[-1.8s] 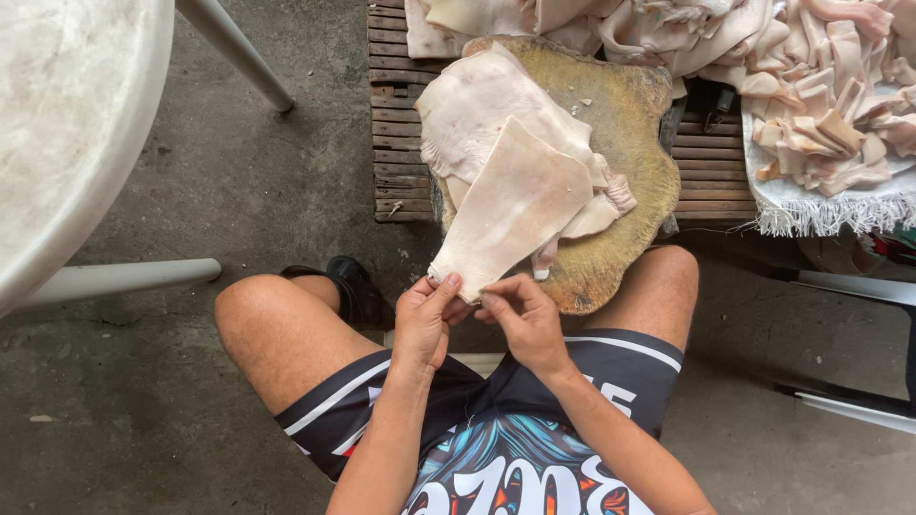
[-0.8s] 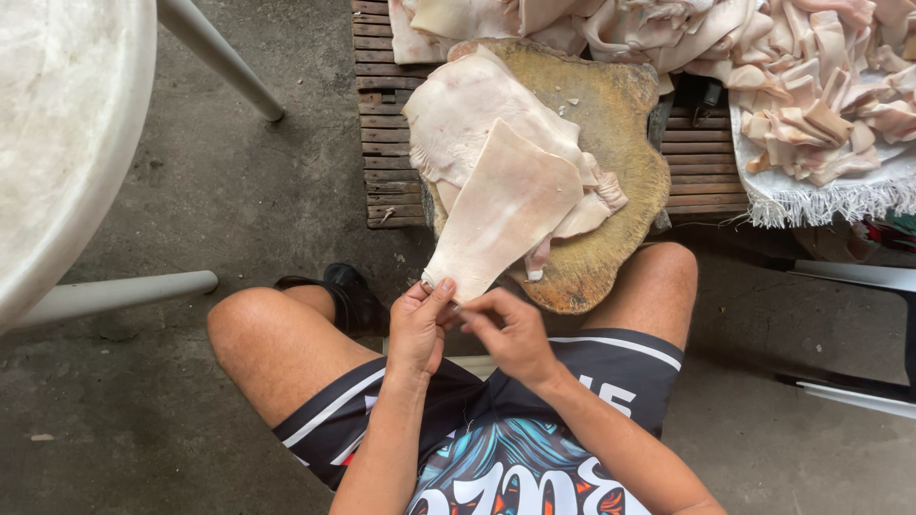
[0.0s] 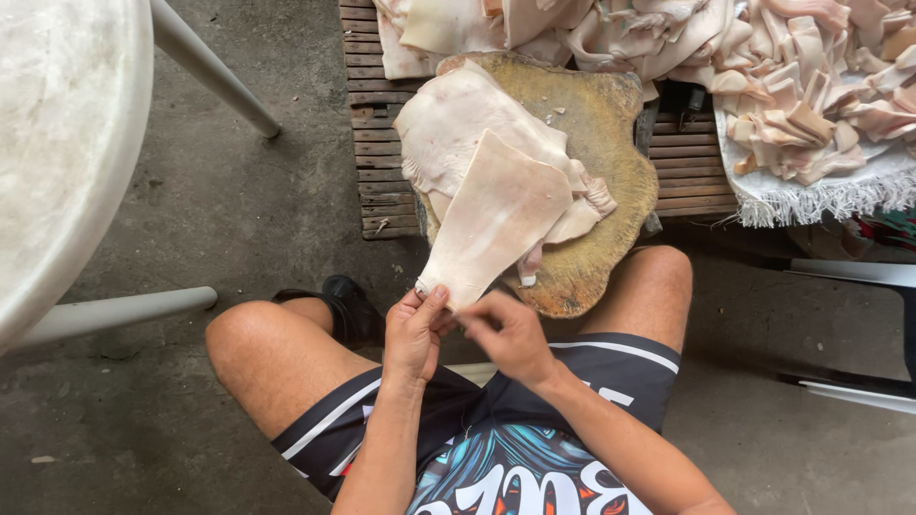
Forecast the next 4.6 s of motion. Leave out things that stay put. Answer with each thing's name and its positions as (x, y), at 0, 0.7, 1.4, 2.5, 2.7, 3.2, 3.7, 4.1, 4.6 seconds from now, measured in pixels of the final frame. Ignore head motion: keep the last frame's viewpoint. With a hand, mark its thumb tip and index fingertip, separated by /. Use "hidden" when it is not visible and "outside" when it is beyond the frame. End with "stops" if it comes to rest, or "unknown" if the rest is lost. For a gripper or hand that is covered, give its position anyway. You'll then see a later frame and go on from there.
small razor blade: (455, 315) (452, 314) (455, 312) (481, 359) (494, 341) (485, 331) (474, 338) (519, 332) (501, 283)
left hand: (440, 287)/(448, 287) (443, 289)/(447, 285) (443, 287)/(448, 285) (440, 286)/(447, 285) (442, 287)/(450, 283) (436, 291)/(445, 289) (479, 341)/(443, 279) (428, 304)/(418, 312) (425, 278)/(448, 269)
right hand: (467, 320)/(466, 315) (462, 324)/(459, 316) (465, 317)/(463, 311) (490, 363)/(481, 335) (504, 342)/(502, 334) (494, 337)/(494, 315) (487, 351)/(480, 318) (529, 336)/(511, 318) (511, 285)/(504, 271)

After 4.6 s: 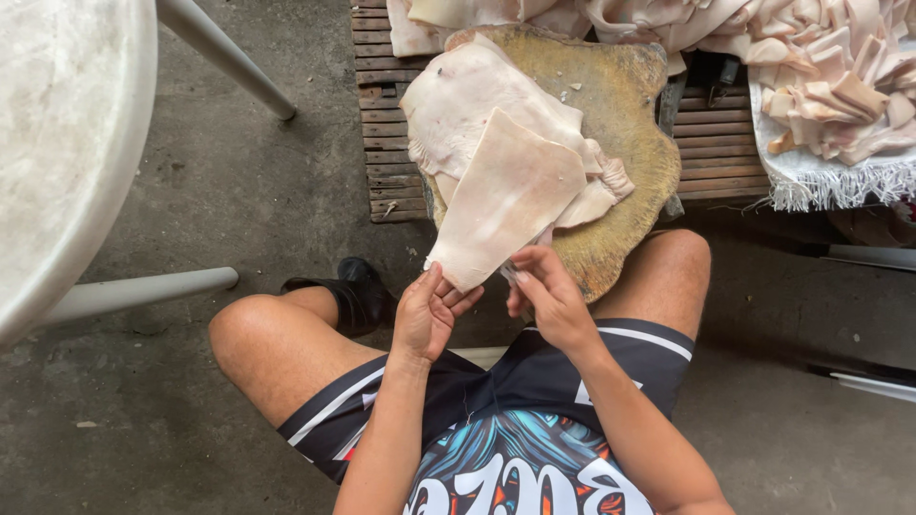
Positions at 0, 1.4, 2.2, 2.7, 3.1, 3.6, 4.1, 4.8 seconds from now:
long tapered pork skin piece: (507, 196) (515, 191) (501, 197) (480, 218) (532, 108) outside stops
triangular pork skin piece: (468, 104) (468, 104) (468, 104) (468, 104) (468, 104) (523, 155) (541, 146) (565, 150)
small razor blade: (510, 272) (445, 297) (472, 290) (595, 335) (631, 354) (711, 331) (704, 318) (726, 314)
left hand: (432, 266)/(456, 257) (432, 264)/(456, 270) (444, 274)/(449, 283) (492, 290)/(490, 274) (713, 36)/(704, 29) (503, 144)/(467, 110) (533, 144)/(509, 141) (554, 171)/(549, 148)
right hand: (520, 274)/(513, 259) (462, 298)/(450, 286) (477, 303)/(471, 289) (598, 340)/(594, 326) (637, 357)/(642, 344) (711, 329)/(713, 318) (711, 320)/(712, 309) (730, 321)/(731, 310)

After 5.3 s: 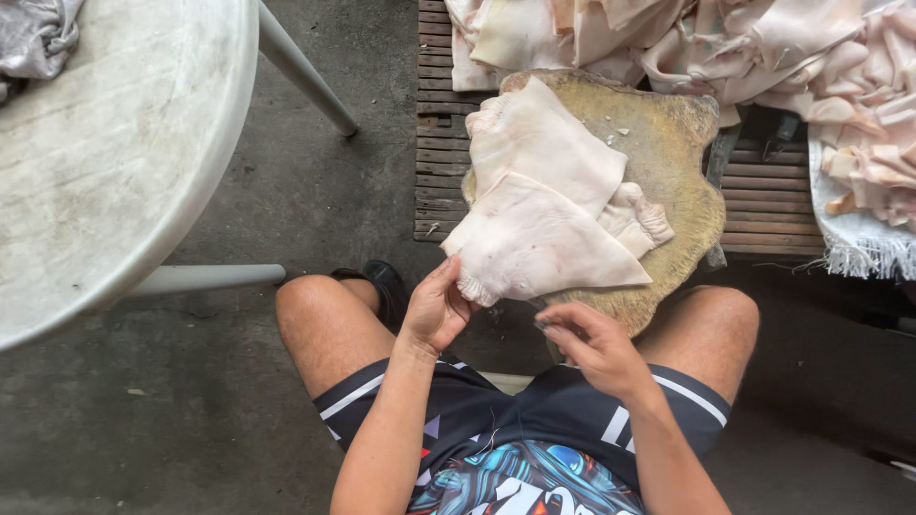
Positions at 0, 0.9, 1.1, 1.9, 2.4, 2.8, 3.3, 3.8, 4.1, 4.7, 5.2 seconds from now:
triangular pork skin piece: (535, 243) (527, 235) (519, 229) (521, 236) (522, 232) (521, 238) (519, 237) (521, 229) (521, 227) stops
small razor blade: (541, 323) (466, 290) (517, 260) (482, 299) (499, 293) (484, 302) (482, 302) hidden hidden hidden hidden
left hand: (452, 257)/(475, 248) (432, 252)/(460, 245) (459, 272)/(470, 264) (447, 272)/(460, 268) (445, 275)/(461, 269) (448, 274)/(465, 270) (446, 276)/(461, 270) stops
right hand: (552, 335)/(543, 322) (476, 284)/(470, 275) (517, 264)/(513, 254) (491, 297)/(487, 285) (497, 297)/(493, 289) (498, 307)/(496, 297) (493, 309)/(493, 297) (468, 295)/(454, 287) (473, 293)/(447, 292) (490, 293)/(464, 297) (483, 294)/(467, 294)

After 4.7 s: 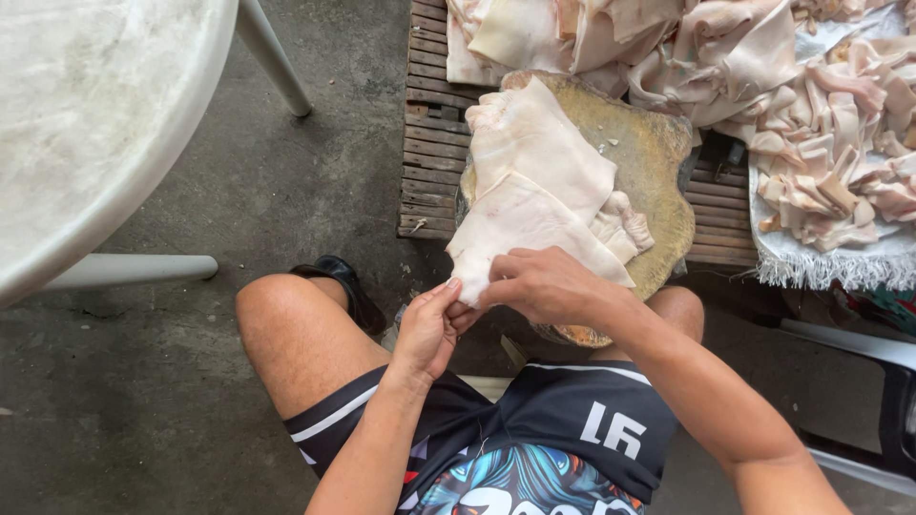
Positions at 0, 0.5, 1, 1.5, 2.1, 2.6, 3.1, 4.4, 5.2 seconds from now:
triangular pork skin piece: (527, 230) (523, 229) (525, 246) (524, 249) (528, 232) (513, 212) (513, 215) (519, 236) (519, 240)
left hand: (451, 280)/(475, 281) (447, 279)/(472, 276) (445, 284)/(468, 278) (455, 281)/(467, 271) (462, 261)/(476, 270) (471, 251)/(488, 263) (469, 250)/(488, 263) (455, 252)/(475, 260) (446, 252)/(464, 255)
right hand: (505, 301)/(480, 303) (500, 301)/(485, 301) (507, 318)/(498, 315) (529, 348)/(523, 342) (519, 303)/(504, 296) (503, 282)/(487, 276) (501, 292)/(491, 289) (539, 326)/(525, 323) (547, 327)/(531, 327)

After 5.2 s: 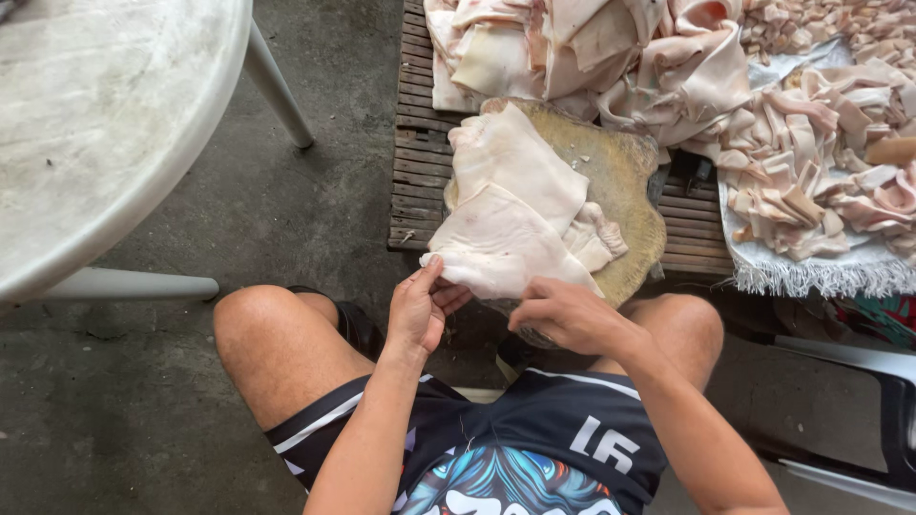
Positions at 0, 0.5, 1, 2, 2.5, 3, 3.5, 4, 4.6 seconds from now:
triangular pork skin piece: (504, 246) (499, 249) (498, 242) (495, 249) (497, 250) (497, 249) (495, 253) (493, 259) (483, 269)
small razor blade: hidden hidden hidden hidden (497, 283) (498, 282) (488, 285) (468, 308) (594, 379)
left hand: (435, 258)/(453, 262) (450, 283)/(453, 277) (447, 271)/(453, 263) (437, 275)/(444, 269) (437, 285)/(442, 285) (437, 286)/(442, 287) (435, 289)/(440, 288) (437, 294)/(441, 293) (474, 276)/(466, 275)
right hand: (531, 326)/(515, 326) (512, 334)/(505, 327) (484, 294)/(472, 289) (510, 304)/(502, 297) (494, 292)/(493, 286) (487, 291)/(487, 284) (480, 284)/(481, 278) (477, 302)/(478, 297) (601, 377)/(598, 367)

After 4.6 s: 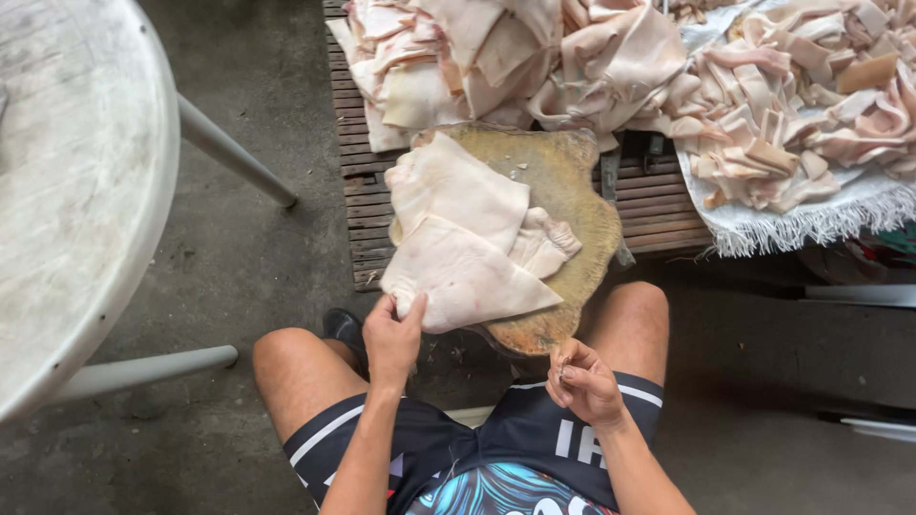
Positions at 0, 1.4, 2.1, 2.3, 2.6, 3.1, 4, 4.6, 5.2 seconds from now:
triangular pork skin piece: (458, 279) (611, 96) stops
broad smooth pork skin piece: (458, 190) (473, 225) (484, 220) (506, 217) (559, 167) (455, 218) (438, 209) stops
small razor blade: (560, 372) (632, 351) (636, 361) (639, 365) (645, 363) (561, 336) (438, 270) (416, 283) (404, 294)
left hand: (420, 298)/(415, 299) (453, 187)/(412, 158) (455, 154)/(457, 151) (488, 153)/(493, 150) (466, 163)/(445, 149) (396, 300)/(397, 272) (399, 280)/(402, 292) (389, 292)/(395, 295) (387, 293)/(392, 298)
right hand: (566, 369)/(562, 359) (630, 356)/(626, 349) (638, 366)/(633, 359) (646, 363)/(641, 356) (653, 364)/(647, 357) (568, 334)/(562, 329) (441, 273)/(441, 267) (421, 276)/(419, 273) (410, 279)/(407, 273)

